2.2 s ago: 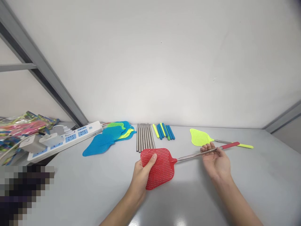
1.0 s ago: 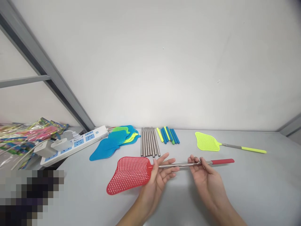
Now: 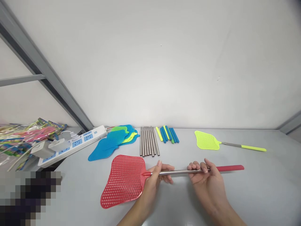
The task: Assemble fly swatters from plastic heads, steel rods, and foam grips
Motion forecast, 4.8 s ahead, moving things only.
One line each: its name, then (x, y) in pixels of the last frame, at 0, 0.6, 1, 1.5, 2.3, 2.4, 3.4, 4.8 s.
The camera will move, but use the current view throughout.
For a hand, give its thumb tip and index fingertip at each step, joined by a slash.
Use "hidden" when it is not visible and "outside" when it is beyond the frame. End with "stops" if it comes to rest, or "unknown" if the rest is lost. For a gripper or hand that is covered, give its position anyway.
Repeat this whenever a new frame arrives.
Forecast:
red fly swatter with steel rod and red grip: (172, 172) (170, 178) (158, 185) (152, 182) (153, 186) (154, 183) (160, 162) (156, 193)
left hand: (161, 162)/(173, 169) (168, 168)/(176, 193) (172, 171)/(180, 199) (167, 174)/(168, 193) (170, 177)/(170, 198) (168, 176)/(169, 197) (169, 177)/(174, 164) (173, 183)/(167, 201)
right hand: (206, 160)/(209, 174) (200, 160)/(205, 175) (194, 163)/(198, 180) (180, 168)/(167, 172) (177, 171)/(162, 177) (177, 171)/(161, 175) (210, 152)/(217, 165) (207, 160)/(213, 179)

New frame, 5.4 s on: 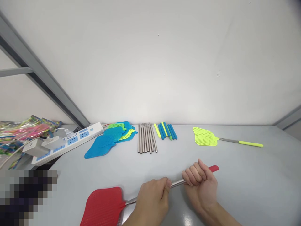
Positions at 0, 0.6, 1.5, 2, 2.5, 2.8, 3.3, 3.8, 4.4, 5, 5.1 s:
red fly swatter with steel rod and red grip: (150, 193) (169, 170) (168, 173) (170, 175) (169, 171) (169, 170) stops
left hand: (169, 180)/(166, 196) (165, 171)/(160, 179) (160, 175)/(161, 184) (161, 177)/(162, 184) (163, 173)/(163, 180) (164, 171)/(162, 180) (163, 171)/(162, 180) (162, 171)/(163, 179) (163, 171)/(163, 179) (163, 171)/(164, 177) (163, 171)/(164, 176)
right hand: (199, 161)/(204, 179) (213, 151)/(217, 167) (209, 154)/(213, 169) (207, 155)/(211, 171) (207, 152)/(213, 166) (204, 151)/(210, 165) (202, 153)/(207, 167) stops

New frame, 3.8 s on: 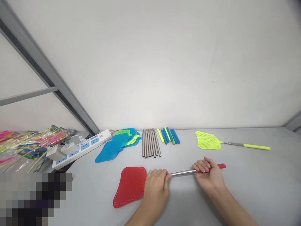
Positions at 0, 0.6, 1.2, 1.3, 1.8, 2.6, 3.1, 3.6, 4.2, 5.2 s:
red fly swatter with steel rod and red grip: (172, 175) (172, 174) (171, 174) (171, 173) (172, 172) (171, 182) (170, 181) (172, 187) (171, 189) (183, 168)
left hand: (167, 174)/(168, 183) (167, 174)/(168, 182) (167, 174)/(169, 180) (167, 174)/(169, 179) (168, 173)/(169, 178) (171, 181)/(168, 194) (169, 181)/(169, 190) (172, 189)/(173, 193) (174, 191)/(175, 195) (172, 177)/(177, 167)
right hand: (203, 157)/(211, 170) (202, 159)/(210, 170) (203, 158)/(210, 169) (204, 158)/(211, 170) (206, 155)/(209, 165) (204, 154)/(209, 171) (203, 156)/(207, 171) (204, 162)/(208, 179) (201, 166)/(205, 184) (214, 155)/(218, 169)

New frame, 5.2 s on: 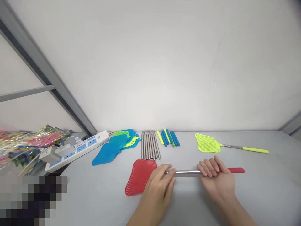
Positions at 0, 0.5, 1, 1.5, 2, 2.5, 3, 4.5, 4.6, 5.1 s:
red fly swatter with steel rod and red grip: (183, 172) (205, 158) (209, 163) (204, 167) (203, 167) (200, 168) (200, 168) (195, 176) (193, 182) (191, 189)
left hand: (172, 181)/(178, 171) (154, 161)/(154, 150) (159, 164)/(164, 157) (164, 172)/(167, 165) (163, 170)/(165, 164) (163, 170)/(166, 165) (161, 168)/(165, 164) (175, 183)/(177, 185) (177, 189)/(175, 199) (178, 199)/(179, 204)
right hand: (215, 158)/(219, 173) (234, 154)/(242, 164) (245, 151)/(252, 164) (237, 150)/(244, 163) (233, 152)/(239, 165) (232, 153)/(237, 165) (228, 154)/(235, 167) (224, 150)/(230, 163) (221, 150)/(228, 163) (215, 151)/(223, 164)

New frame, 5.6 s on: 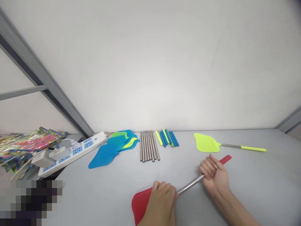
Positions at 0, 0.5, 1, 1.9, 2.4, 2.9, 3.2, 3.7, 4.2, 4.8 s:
red fly swatter with steel rod and red grip: (183, 190) (183, 189) (182, 191) (183, 185) (182, 184) (181, 183) (175, 179) (174, 173) (190, 189) (186, 187)
left hand: (172, 197)/(174, 205) (172, 195)/(172, 205) (171, 196)/(173, 205) (173, 190)/(173, 200) (174, 187)/(175, 198) (178, 188)/(176, 198) (173, 184)/(172, 195) (167, 179)/(166, 189) (180, 194)/(176, 210) (174, 191)/(172, 206)
right hand: (211, 156)/(217, 169) (211, 158)/(216, 172) (209, 160)/(213, 175) (207, 157)/(212, 169) (208, 155)/(212, 163) (216, 152)/(211, 145) (204, 154)/(202, 142) (203, 155)/(200, 146) (225, 154)/(227, 172) (214, 162)/(220, 181)

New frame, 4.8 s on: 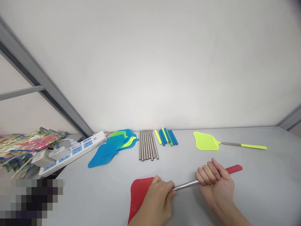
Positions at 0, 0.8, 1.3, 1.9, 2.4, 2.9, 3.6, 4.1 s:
red fly swatter with steel rod and red grip: (184, 185) (180, 194) (181, 185) (186, 187) (179, 190) (181, 199) (177, 201) (176, 197)
left hand: (172, 190)/(170, 204) (169, 198)/(174, 205) (177, 191)/(174, 202) (178, 197)/(172, 206) (174, 196)/(172, 203) (177, 203)/(176, 210) (176, 205)/(173, 214) (178, 198)/(172, 211)
right hand: (213, 160)/(218, 179) (203, 168)/(210, 185) (204, 156)/(207, 163) (215, 148)/(222, 165) (207, 152)/(213, 166) (204, 157)/(212, 171) (200, 163)/(206, 180) (197, 157)/(204, 170)

